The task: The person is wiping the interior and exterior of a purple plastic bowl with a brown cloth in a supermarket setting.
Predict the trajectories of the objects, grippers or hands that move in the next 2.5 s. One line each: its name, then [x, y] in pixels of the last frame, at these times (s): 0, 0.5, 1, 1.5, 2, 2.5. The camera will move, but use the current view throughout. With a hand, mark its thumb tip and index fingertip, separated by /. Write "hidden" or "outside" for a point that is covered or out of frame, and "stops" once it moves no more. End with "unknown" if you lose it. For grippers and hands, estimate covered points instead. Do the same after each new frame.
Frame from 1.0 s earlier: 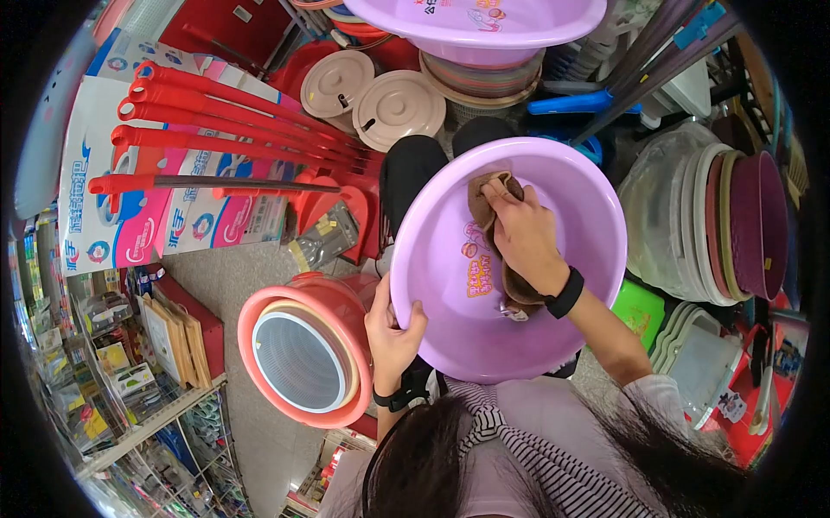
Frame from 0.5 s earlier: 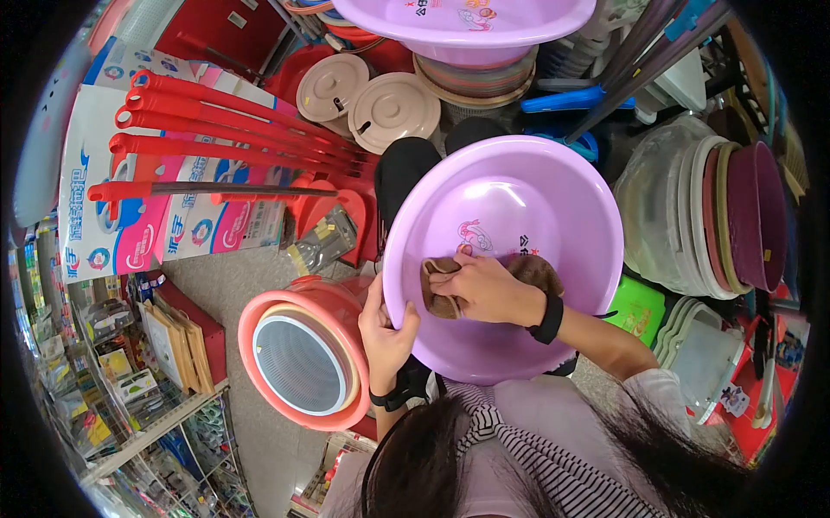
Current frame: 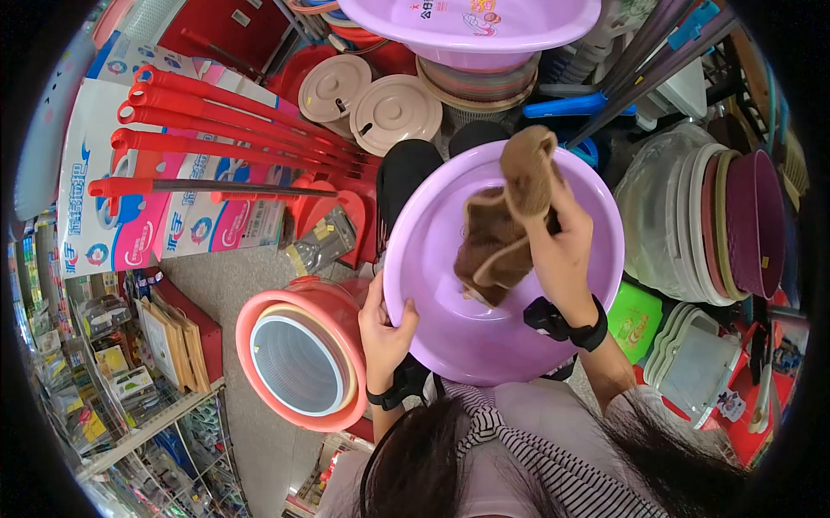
purple plastic bowl: [503, 262] [505, 261] [501, 263] [508, 267] [527, 269] [511, 265]
brown cloth: [508, 220] [420, 232] [578, 227] [575, 228] [457, 178] [475, 167]
left hand: [411, 301]/[391, 263] [412, 303]/[392, 267] [411, 307]/[390, 270] [381, 262]/[397, 216] [425, 302]/[414, 273] [412, 271]/[405, 253]
right hand: [513, 221]/[512, 166] [450, 261]/[410, 233] [600, 204]/[604, 176] [587, 196]/[597, 180] [486, 197]/[471, 179] [499, 193]/[477, 162]

